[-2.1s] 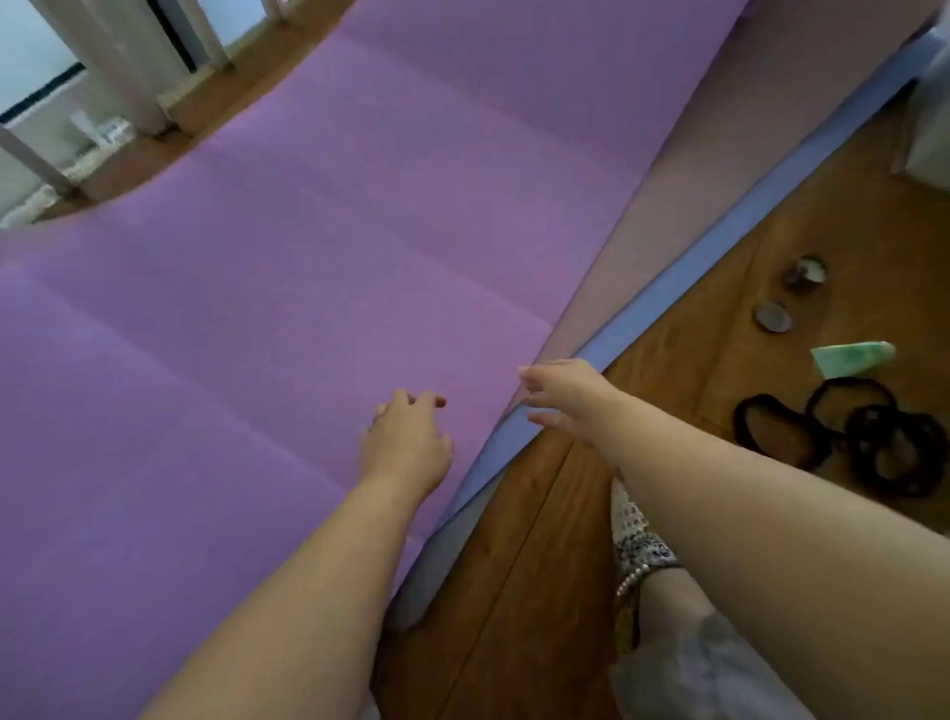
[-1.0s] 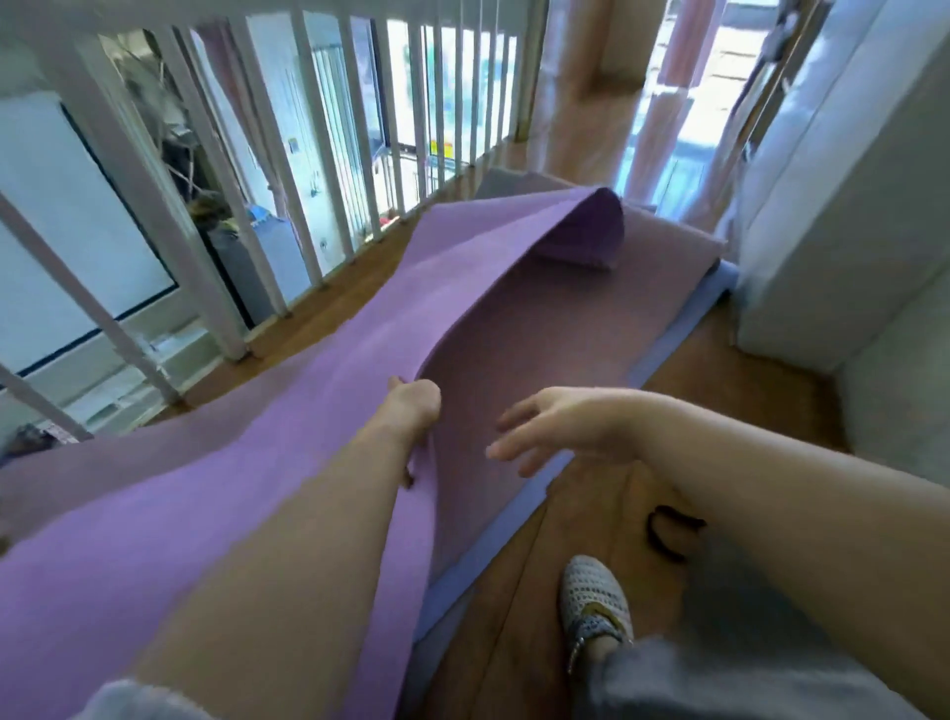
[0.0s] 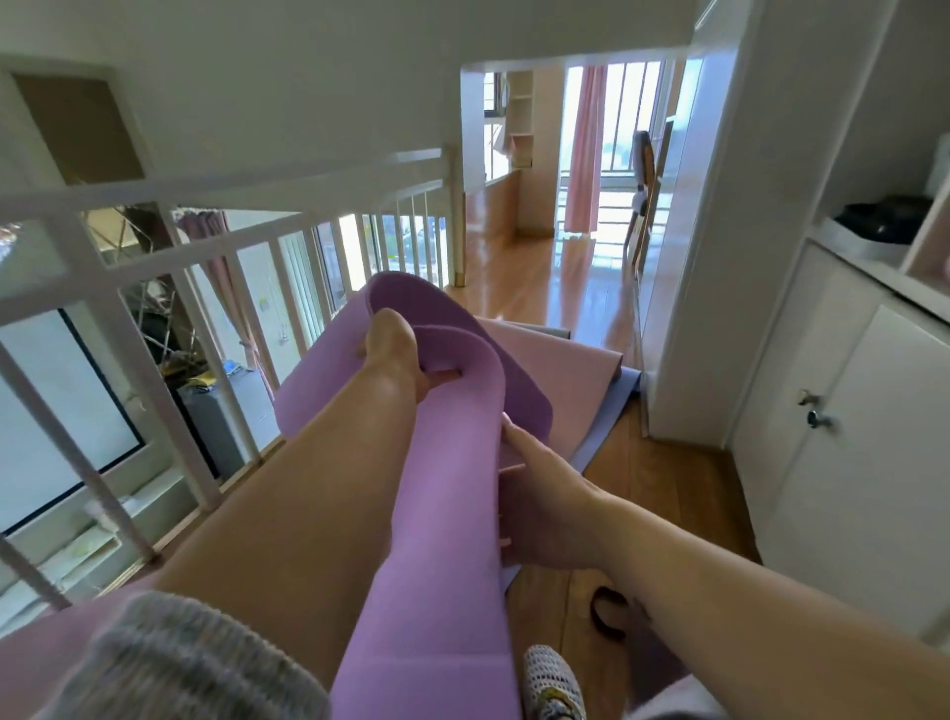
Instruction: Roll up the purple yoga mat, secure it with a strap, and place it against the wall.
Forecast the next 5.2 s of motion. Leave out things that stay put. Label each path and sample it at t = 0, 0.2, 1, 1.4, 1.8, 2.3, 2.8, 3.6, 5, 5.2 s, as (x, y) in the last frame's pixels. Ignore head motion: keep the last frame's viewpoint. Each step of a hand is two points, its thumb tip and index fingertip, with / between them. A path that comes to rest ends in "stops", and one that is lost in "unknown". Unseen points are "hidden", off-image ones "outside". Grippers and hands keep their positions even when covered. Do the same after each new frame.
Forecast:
purple yoga mat: (445, 460) (464, 445) (394, 444) (414, 547) (436, 519) (385, 590) (319, 628) (336, 668) outside outside
left hand: (400, 322)/(404, 326) (415, 322)/(431, 330) (269, 423)/(231, 372) (301, 443)/(333, 438) (265, 476)/(292, 468) (383, 479)/(404, 464) (235, 572)/(241, 574) (290, 716)/(278, 660) outside outside
right hand: (488, 420)/(438, 498) (467, 487)/(469, 507) (423, 360)/(396, 363) (388, 461)/(386, 446) (564, 400)/(550, 384) (420, 494)/(402, 330) (437, 616)/(413, 508) outside/(351, 679) outside outside

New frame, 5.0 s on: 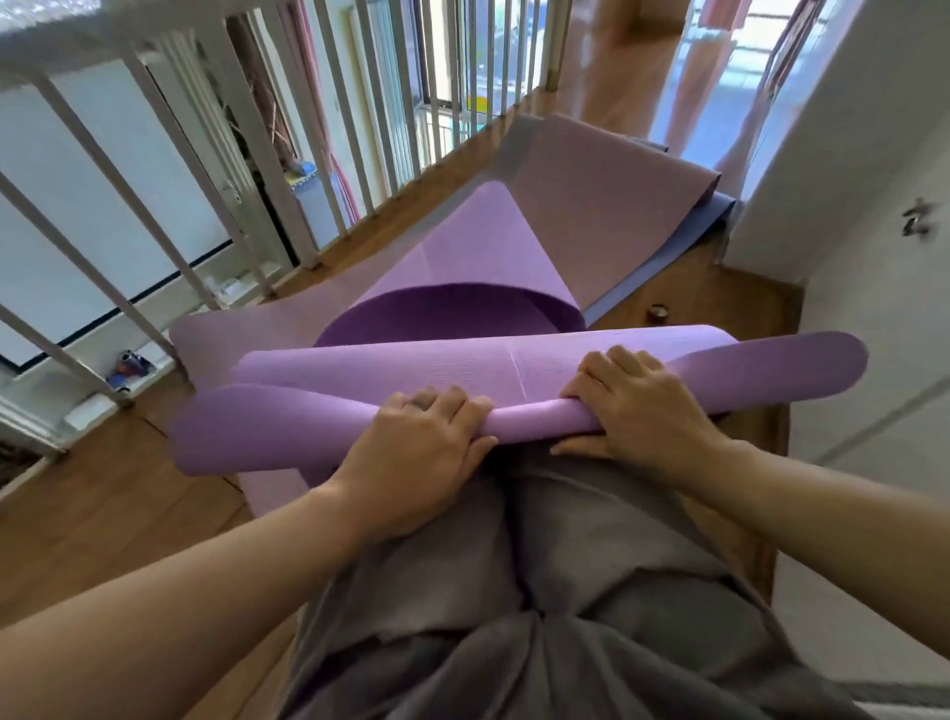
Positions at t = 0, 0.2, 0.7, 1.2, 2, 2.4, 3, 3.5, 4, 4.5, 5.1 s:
purple yoga mat: (497, 364) (494, 367) (490, 341) (496, 358) (492, 347) (491, 349) (489, 349) (481, 337) (472, 332) (475, 329) (476, 375)
left hand: (489, 433)/(474, 409) (476, 449)/(470, 422) (455, 400)/(463, 364) (493, 448)/(486, 420) (467, 403)/(472, 406) (469, 400)/(454, 400) (461, 414)/(437, 417) (451, 355)/(449, 358) (454, 367)/(436, 370) (478, 364)/(461, 348) (468, 446)/(433, 445)
right hand: (548, 433)/(572, 388) (556, 440)/(566, 388) (535, 411)/(573, 376) (578, 433)/(612, 415) (562, 385)/(611, 384) (555, 367)/(589, 378) (574, 398)/(593, 388) (552, 336)/(580, 358) (530, 341)/(568, 361) (532, 378)/(557, 332) (541, 450)/(566, 417)

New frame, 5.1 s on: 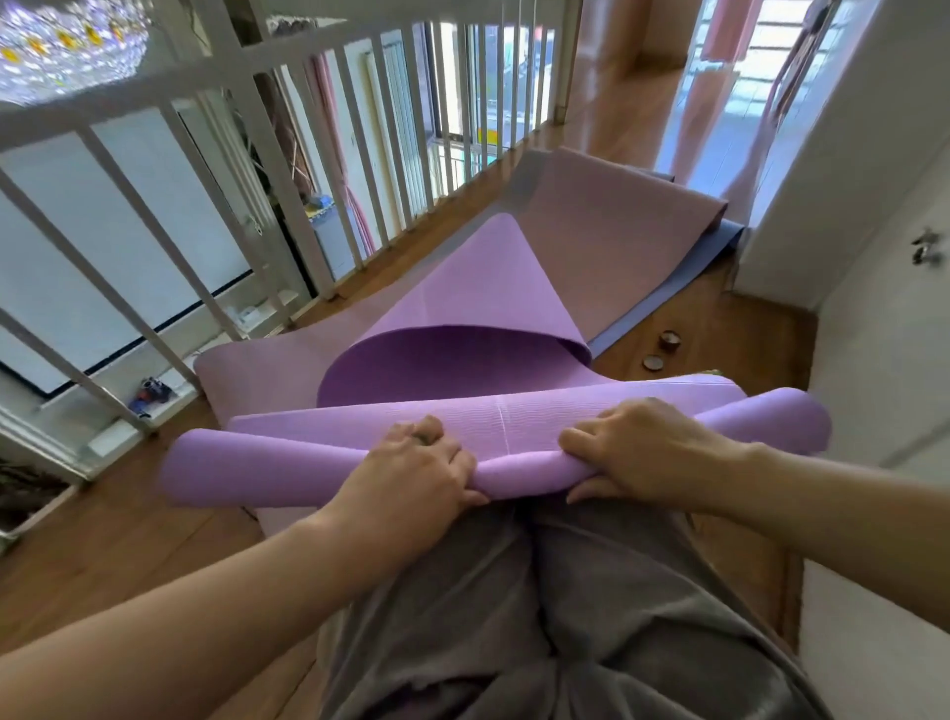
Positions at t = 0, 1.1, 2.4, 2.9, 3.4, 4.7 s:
purple yoga mat: (490, 413) (483, 384) (507, 405) (508, 429) (503, 414) (514, 327)
left hand: (483, 484)/(449, 481) (481, 430)/(470, 427) (446, 461)/(465, 429) (474, 533)/(483, 483) (492, 497)/(490, 446) (490, 349)/(489, 288)
right hand: (555, 488)/(578, 453) (525, 392)/(566, 397) (559, 464)/(563, 432) (561, 515)/(543, 461) (539, 484)/(526, 438) (533, 340)/(525, 289)

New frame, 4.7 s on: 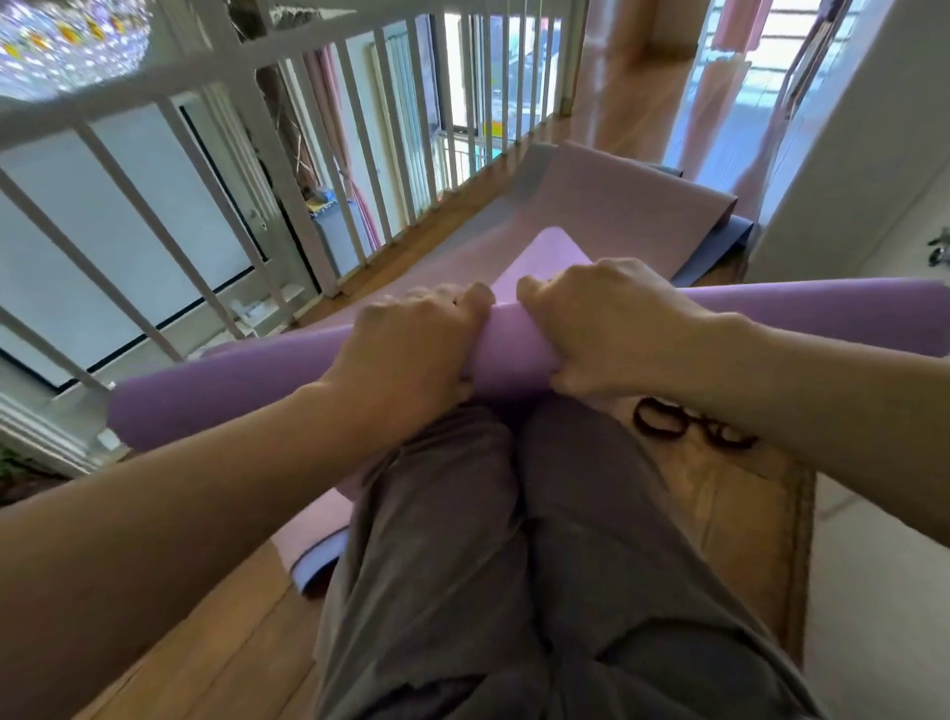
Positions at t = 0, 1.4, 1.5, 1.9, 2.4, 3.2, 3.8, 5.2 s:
purple yoga mat: (512, 338) (515, 399) (521, 411) (517, 406) (520, 383) (518, 450) (515, 431) (517, 459)
left hand: (488, 360)/(487, 298) (497, 499)/(519, 440) (492, 469)/(505, 406) (492, 460)/(501, 402) (497, 406)/(506, 347) (488, 521)/(504, 434) (479, 465)/(505, 393) (488, 570)/(511, 464)
right hand: (532, 352)/(524, 299) (532, 474)/(520, 425) (527, 475)/(525, 431) (527, 450)/(522, 406) (529, 407)/(521, 361) (557, 511)/(529, 440) (532, 477)/(513, 416) (559, 547)/(530, 473)

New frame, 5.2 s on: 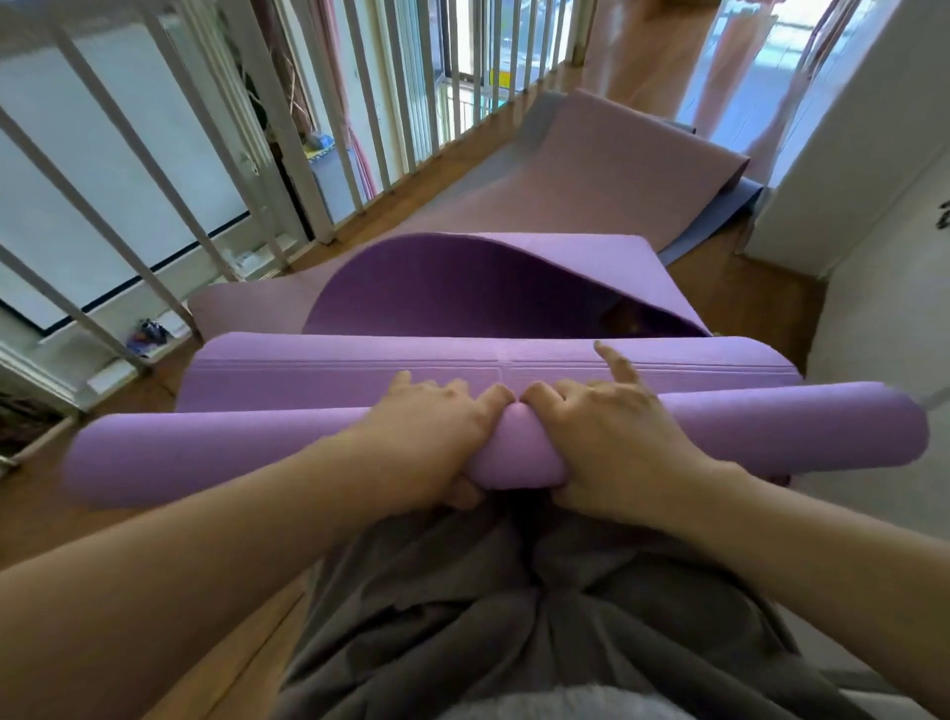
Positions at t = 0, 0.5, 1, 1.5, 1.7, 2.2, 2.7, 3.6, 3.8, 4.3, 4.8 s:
purple yoga mat: (512, 386) (509, 371) (510, 357) (516, 344) (533, 359) (523, 414) (515, 388) (518, 357) (523, 371) (526, 392) (525, 374)
left hand: (479, 490)/(506, 393) (486, 448)/(511, 348) (491, 416)/(506, 326) (489, 379)/(509, 299) (494, 407)/(522, 302) (504, 528)/(520, 413) (504, 468)/(517, 363) (493, 408)/(505, 313) (501, 428)/(521, 321) (505, 475)/(516, 384) (502, 455)/(520, 373)
right hand: (549, 470)/(525, 401) (531, 457)/(520, 365) (520, 418)/(515, 340) (516, 385)/(518, 326) (535, 416)/(532, 344) (572, 537)/(550, 412) (529, 469)/(518, 368) (530, 412)/(515, 339) (541, 437)/(521, 357) (615, 310)/(620, 285) (657, 210)/(643, 198)

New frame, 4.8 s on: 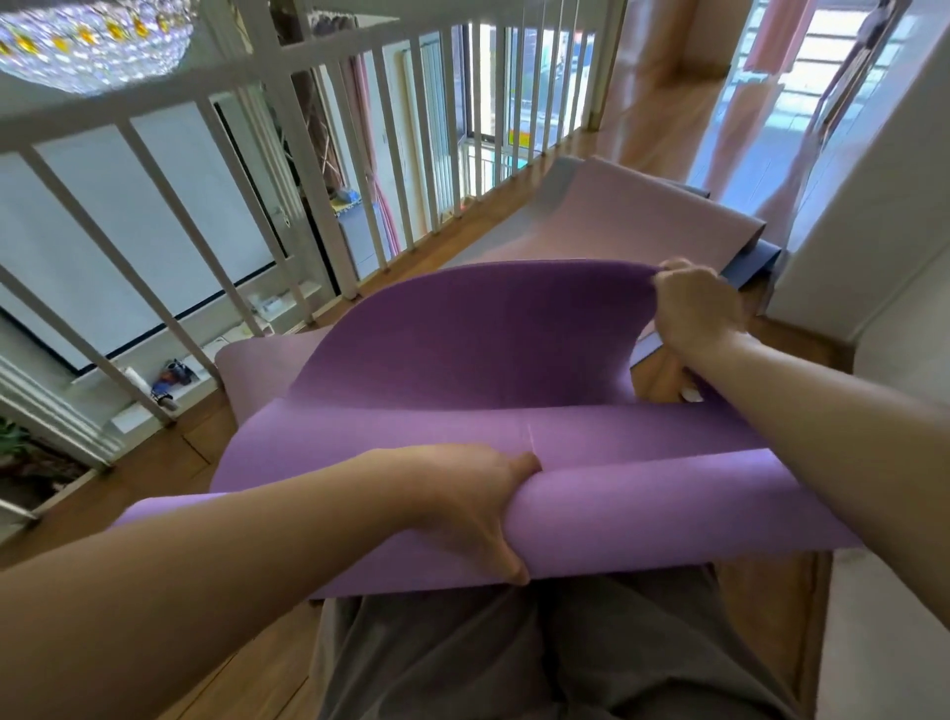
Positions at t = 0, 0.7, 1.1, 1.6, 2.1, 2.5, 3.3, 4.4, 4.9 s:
purple yoga mat: (549, 468) (544, 476) (552, 482) (542, 479) (542, 476) (529, 478) (531, 481) (540, 447) (540, 511)
left hand: (527, 568)/(544, 472) (531, 566)/(544, 479) (531, 569)/(548, 475) (526, 575)/(540, 482) (528, 573)/(538, 485) (516, 556)/(526, 469) (515, 556)/(531, 441) (515, 490)/(535, 382) (519, 597)/(538, 469)
right hand: (681, 300)/(666, 287) (486, 351)/(433, 328) (577, 401)/(561, 403) (643, 436)/(651, 419) (547, 251)/(541, 256) (470, 361)/(458, 330) (545, 571)/(535, 473) (543, 503)/(547, 427) (571, 611)/(547, 467)

